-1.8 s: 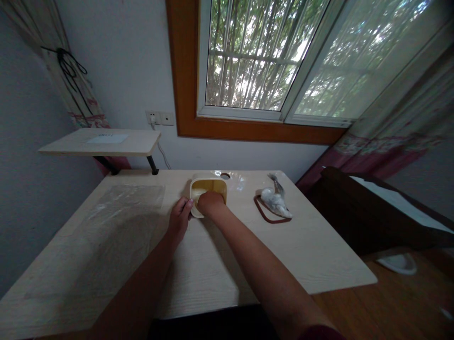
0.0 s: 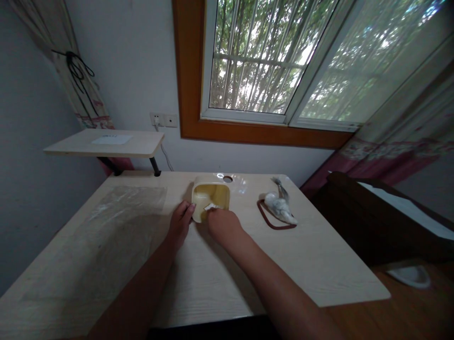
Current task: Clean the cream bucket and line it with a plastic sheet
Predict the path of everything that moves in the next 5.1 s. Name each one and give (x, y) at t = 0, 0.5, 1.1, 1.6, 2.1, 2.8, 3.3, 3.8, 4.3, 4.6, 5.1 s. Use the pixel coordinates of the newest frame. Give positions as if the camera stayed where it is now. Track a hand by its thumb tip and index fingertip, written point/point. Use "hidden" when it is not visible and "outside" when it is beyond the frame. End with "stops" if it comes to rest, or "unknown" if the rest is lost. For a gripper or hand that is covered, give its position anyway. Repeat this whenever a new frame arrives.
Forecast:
folded white wipe: (211, 207) (202, 199) hidden hidden hidden (197, 204) (207, 214) (206, 215) (213, 213) (208, 214) (206, 215)
right hand: (210, 219)/(211, 220) (201, 206)/(205, 207) (204, 204)/(208, 205) (204, 206)/(207, 209) (200, 206)/(204, 207) (197, 209)/(198, 209) (214, 230)/(208, 219) (211, 235)/(205, 216) (216, 233)/(211, 215) (213, 236)/(208, 216) (210, 238)/(204, 216)

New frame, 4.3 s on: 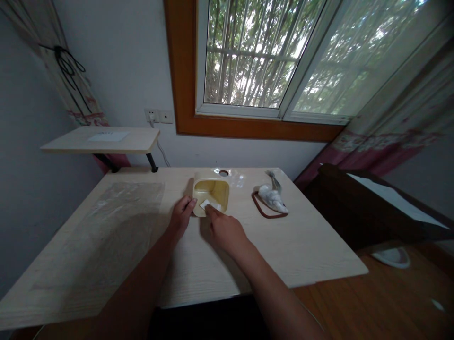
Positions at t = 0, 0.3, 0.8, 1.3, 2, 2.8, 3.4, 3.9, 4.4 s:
folded white wipe: (209, 204) (205, 205) (203, 207) (211, 205) (201, 209) (194, 195) hidden hidden (196, 190)
right hand: (212, 223)/(208, 207) (209, 225)/(204, 207) (206, 227)/(200, 208) (213, 223)/(208, 207) (205, 229)/(197, 210) (192, 204)/(194, 204) (188, 195)/(192, 187) (189, 196)/(192, 186) (192, 202)/(195, 202)

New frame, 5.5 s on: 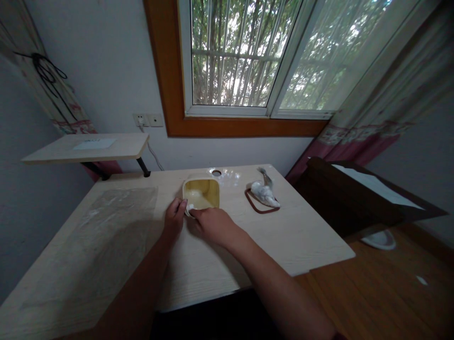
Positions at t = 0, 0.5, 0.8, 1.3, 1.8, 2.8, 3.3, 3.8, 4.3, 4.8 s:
folded white wipe: (190, 210) (211, 216) (233, 207) (264, 200) (262, 203) stops
clear plastic sheet: (102, 242) (102, 242) (102, 242) (102, 242) (102, 242) (102, 242) (102, 242) (102, 242) (100, 244) (115, 246)
left hand: (186, 201)/(183, 210) (182, 199)/(180, 208) (180, 198)/(179, 207) (181, 198)/(180, 207) (181, 198)/(180, 208) (179, 183)/(178, 195) (163, 184)/(168, 193) (152, 221)/(147, 211) (146, 222)/(148, 221) (153, 228)/(158, 226)
right hand: (197, 220)/(193, 217) (217, 215)/(211, 209) (241, 206)/(235, 200) (258, 205)/(254, 197) (256, 210)/(254, 203) (252, 212)/(247, 206) (255, 211)/(248, 206) stops

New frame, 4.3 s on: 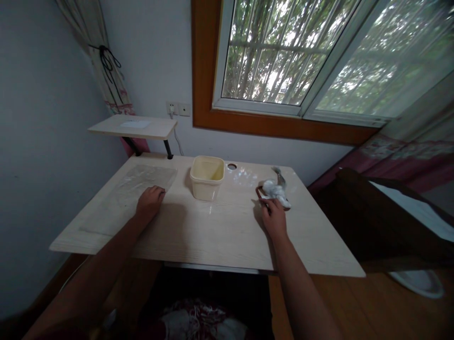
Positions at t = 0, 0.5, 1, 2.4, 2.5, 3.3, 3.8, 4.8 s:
clear plastic sheet: (132, 198) (142, 199) (145, 207) (139, 201) (138, 202) (129, 205) (129, 206) (134, 206)
left hand: (164, 194)/(166, 194) (169, 198)/(173, 199) (154, 200)/(158, 194) (171, 181)/(172, 179) (170, 182)/(170, 180) (164, 187)/(164, 187) (171, 190)/(173, 189) (176, 185)/(178, 179)
right hand: (264, 205)/(259, 200) (264, 206)/(259, 200) (263, 207)/(258, 201) (262, 208)/(257, 202) (262, 208)/(257, 202) (246, 213)/(240, 211) (238, 212)/(231, 209) (241, 207)/(235, 205)

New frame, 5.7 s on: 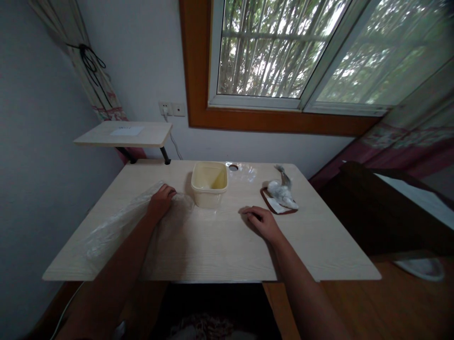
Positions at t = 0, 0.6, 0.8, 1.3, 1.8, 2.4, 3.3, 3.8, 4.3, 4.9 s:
clear plastic sheet: (136, 227) (151, 225) (160, 231) (182, 231) (193, 224) (191, 226) (224, 179) (252, 166) (221, 166) (208, 172)
left hand: (175, 192)/(176, 193) (164, 191)/(165, 192) (164, 188)/(165, 189) (198, 193)/(198, 193) (193, 191)/(193, 190) (205, 196)/(200, 191) (174, 181)/(181, 171) (215, 179)/(214, 183) (183, 165)/(186, 164) (197, 170)/(206, 155)
right hand: (249, 215)/(242, 214) (254, 211)/(248, 209) (249, 203)/(242, 197) (204, 199)/(199, 178) (222, 201)/(217, 200) (210, 210)/(201, 196) (260, 180)/(261, 177) (281, 163)/(284, 159) (233, 170)/(227, 165) (219, 176)/(212, 171)

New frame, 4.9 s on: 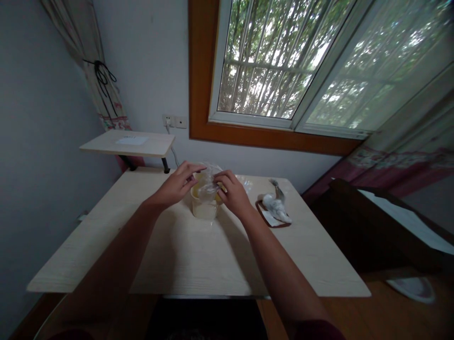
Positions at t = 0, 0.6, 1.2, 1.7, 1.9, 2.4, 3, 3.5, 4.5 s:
clear plastic sheet: (209, 183) (204, 181) (209, 186) (208, 190) (208, 191) (207, 194) stops
left hand: (198, 181)/(207, 168) (191, 180)/(199, 178) (178, 187)/(180, 186) (174, 191)/(174, 193) (175, 196)/(176, 198) (173, 196)/(174, 197) (179, 201)/(181, 199) (184, 206)/(190, 196) (185, 206)/(186, 204)
right hand: (218, 188)/(212, 183) (215, 188)/(211, 186) (234, 194)/(228, 191) (239, 201)/(234, 201) (238, 203)/(233, 204) (239, 206)/(233, 207) (235, 209)/(229, 203) (230, 211)/(226, 201) (228, 214)/(225, 205)

